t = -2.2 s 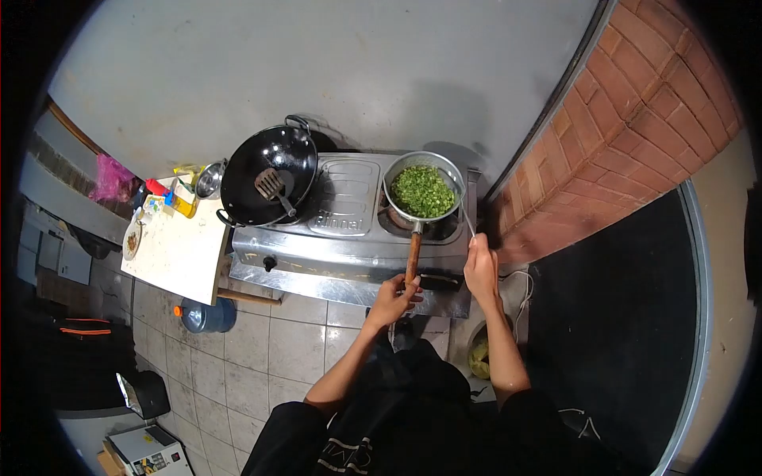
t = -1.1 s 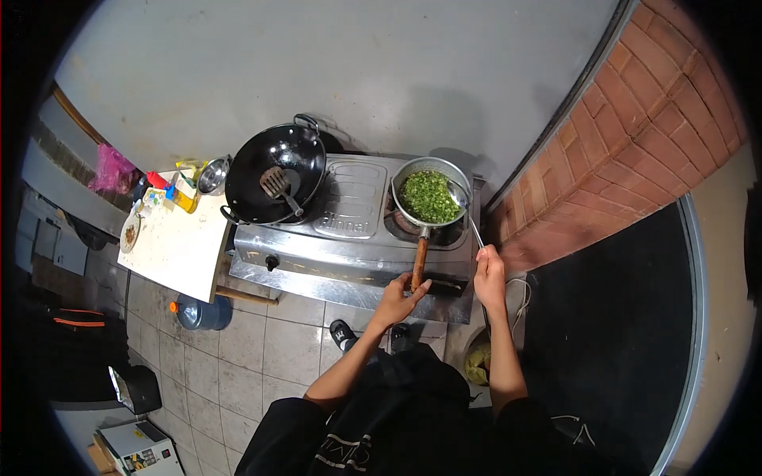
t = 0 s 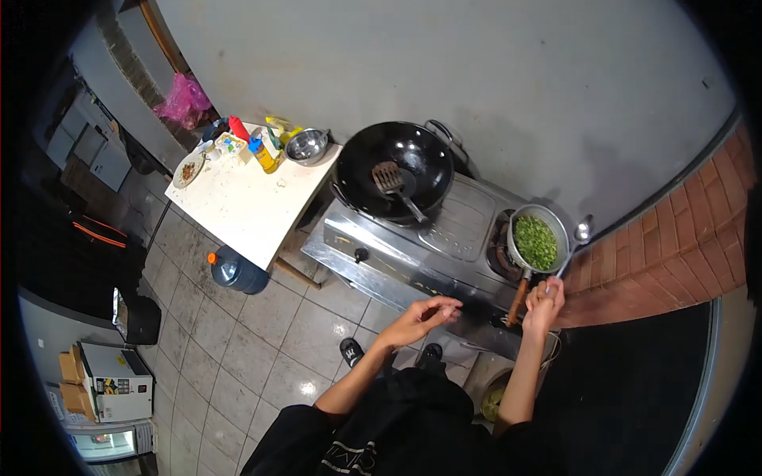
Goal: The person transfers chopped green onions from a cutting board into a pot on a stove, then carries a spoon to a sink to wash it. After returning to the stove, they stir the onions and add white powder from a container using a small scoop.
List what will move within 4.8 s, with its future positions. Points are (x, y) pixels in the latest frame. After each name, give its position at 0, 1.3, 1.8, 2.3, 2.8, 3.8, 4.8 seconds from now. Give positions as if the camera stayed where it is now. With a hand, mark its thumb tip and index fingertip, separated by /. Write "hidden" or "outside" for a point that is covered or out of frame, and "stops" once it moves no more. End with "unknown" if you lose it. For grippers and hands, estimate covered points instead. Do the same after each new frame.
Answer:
metal spoon: (574, 249) (383, 259) (426, 279) (474, 288) (487, 284) (507, 261) (480, 317)
left hand: (450, 312)/(461, 305) (313, 299)/(322, 287) (321, 312)/(345, 305) (364, 317)/(373, 294) (416, 325)/(428, 318) (435, 312)/(443, 305) (369, 334)/(394, 344)
right hand: (556, 278)/(548, 283) (363, 288)/(363, 285) (411, 299)/(402, 306) (456, 316)/(440, 323) (473, 312)/(460, 312) (489, 271)/(485, 268) (459, 330)/(447, 334)

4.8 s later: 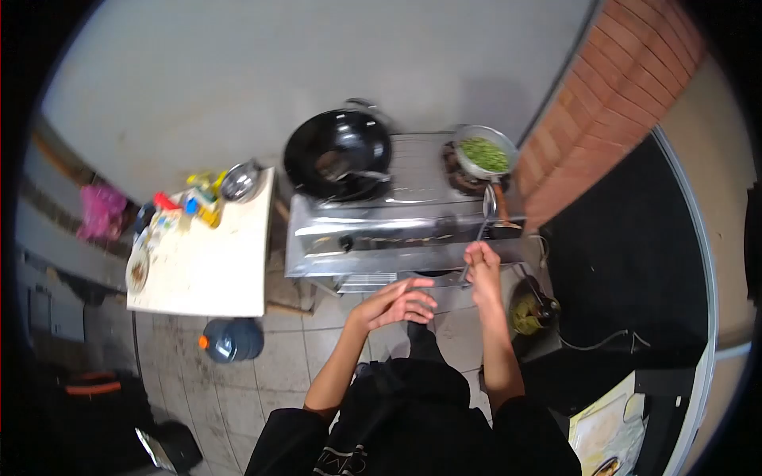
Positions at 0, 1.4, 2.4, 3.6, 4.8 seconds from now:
metal spoon: (485, 223) (179, 271) (181, 255) (174, 252) (171, 223)
white seasoning container: (166, 231) (166, 231) (166, 231) (162, 239) (135, 258)
left hand: (410, 287)/(432, 286) (173, 307)/(182, 298) (166, 248)/(168, 244) (163, 243)/(168, 246) (137, 273)/(139, 273)
right hand: (475, 242)/(467, 253) (188, 280)/(195, 284) (185, 265)/(186, 272) (178, 265)/(178, 270) (178, 229)/(180, 228)

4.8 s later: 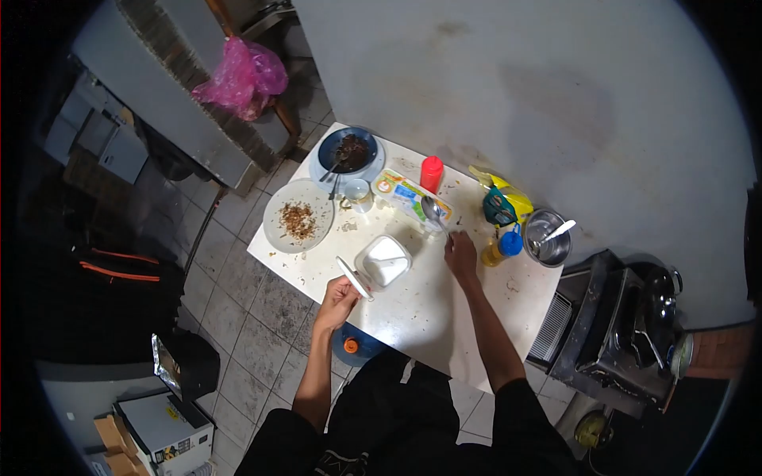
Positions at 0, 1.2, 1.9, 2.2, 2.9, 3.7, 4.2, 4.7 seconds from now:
metal spoon: (441, 223) (429, 207) stops
white seasoning container: (377, 264) (462, 289) (576, 421) (593, 438) (640, 418) (665, 400) (673, 400) (675, 400)
small white scoop: (388, 259) (473, 289) (596, 441) (608, 454) (656, 431) (674, 406) (680, 401) (682, 400)
left hand: (361, 284)/(366, 288) (432, 294)/(439, 291) (558, 420)/(557, 426) (582, 436)/(575, 441) (634, 413)/(632, 417) (664, 397)/(656, 398) (670, 405)/(665, 399) (671, 408)/(667, 402)
right hand: (449, 241)/(450, 239) (482, 368)/(477, 361) (595, 448)/(603, 444) (607, 460)/(612, 459) (654, 436)/(656, 436) (675, 409)/(675, 410) (683, 402)/(682, 403) (683, 401)/(682, 403)

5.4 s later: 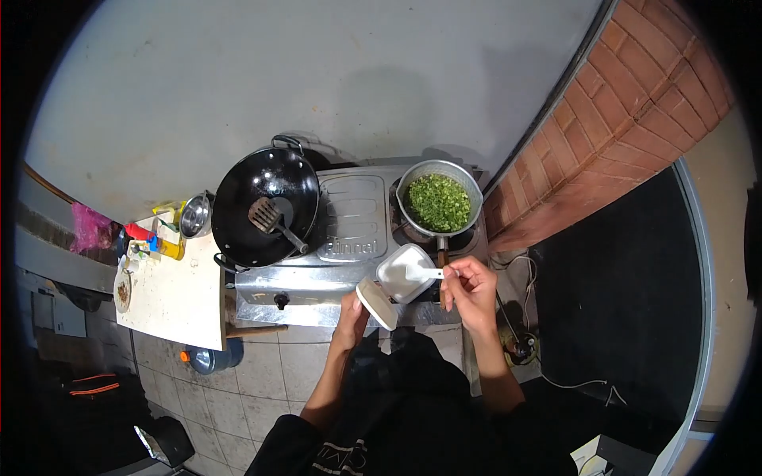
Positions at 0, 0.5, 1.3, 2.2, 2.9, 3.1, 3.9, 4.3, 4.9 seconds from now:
small white scoop: (424, 273) (439, 263) (462, 183) (477, 186) (420, 258) (417, 264) (426, 266) (425, 264) (431, 268)
left hand: (355, 300)/(380, 287) (357, 300)/(382, 289) (346, 299)/(364, 279) (347, 296)/(369, 282) (351, 295)/(376, 284) (356, 296)/(381, 287) (359, 297)/(384, 286) stops
right hand: (446, 271)/(446, 273) (462, 262)/(461, 261) (485, 182)/(480, 178) (489, 196)/(487, 190) (429, 260)/(429, 255) (425, 264)/(425, 259) (433, 268)/(430, 264) (445, 263)/(440, 260) (448, 264)/(443, 260)

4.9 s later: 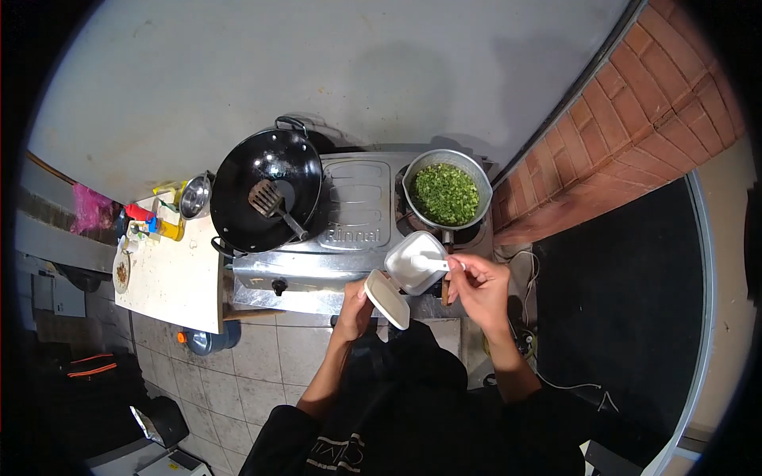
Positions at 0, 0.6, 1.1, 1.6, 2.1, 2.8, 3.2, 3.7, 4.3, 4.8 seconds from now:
white seasoning container: (410, 269) (406, 271) (398, 272) (393, 273) (397, 272) (400, 275) (397, 272) stops
small white scoop: (436, 264) (431, 266) (471, 180) (467, 160) (459, 163) (480, 186) (492, 172) (429, 261) (416, 271) (422, 265)
left hand: (360, 290)/(389, 280) (357, 289)/(385, 279) (345, 288)/(368, 275) (343, 288)/(369, 279) (344, 285)/(371, 275) (346, 287)/(370, 271) (344, 288)/(368, 272) (346, 284)/(375, 274) (353, 288)/(382, 280) (352, 291)/(382, 280)
right hand: (453, 262)/(449, 257) (455, 263)/(449, 260) (492, 177)/(487, 178) (481, 161)/(476, 162) (479, 162)/(476, 161) (500, 188)/(496, 186) (502, 185)/(500, 179) (444, 263)/(444, 256) (428, 274)/(430, 268) (432, 270)/(433, 266)

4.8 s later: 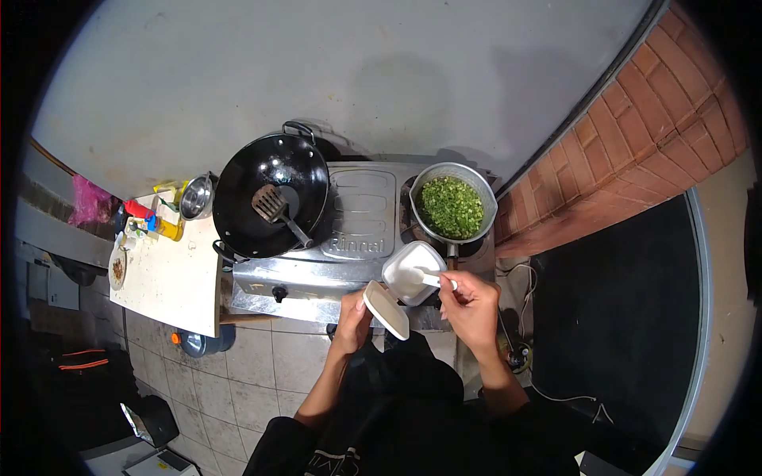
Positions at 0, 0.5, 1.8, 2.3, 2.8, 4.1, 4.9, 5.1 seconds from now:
small white scoop: (430, 278) (439, 278) (479, 199) (481, 195) (505, 215) (483, 208) (430, 283) (429, 281)
left hand: (360, 302)/(388, 291) (362, 306)/(391, 294) (351, 313)/(370, 289) (353, 315)/(371, 289) (354, 311)/(369, 287) (350, 309)/(369, 282) (369, 308)/(390, 291) (369, 309)/(390, 292)
right hand: (440, 284)/(440, 280) (448, 283)/(447, 277) (499, 202)/(497, 201) (491, 202)/(489, 201) (521, 218)/(519, 217) (508, 213)/(508, 215) (437, 285)/(444, 288) (436, 284)/(441, 287)

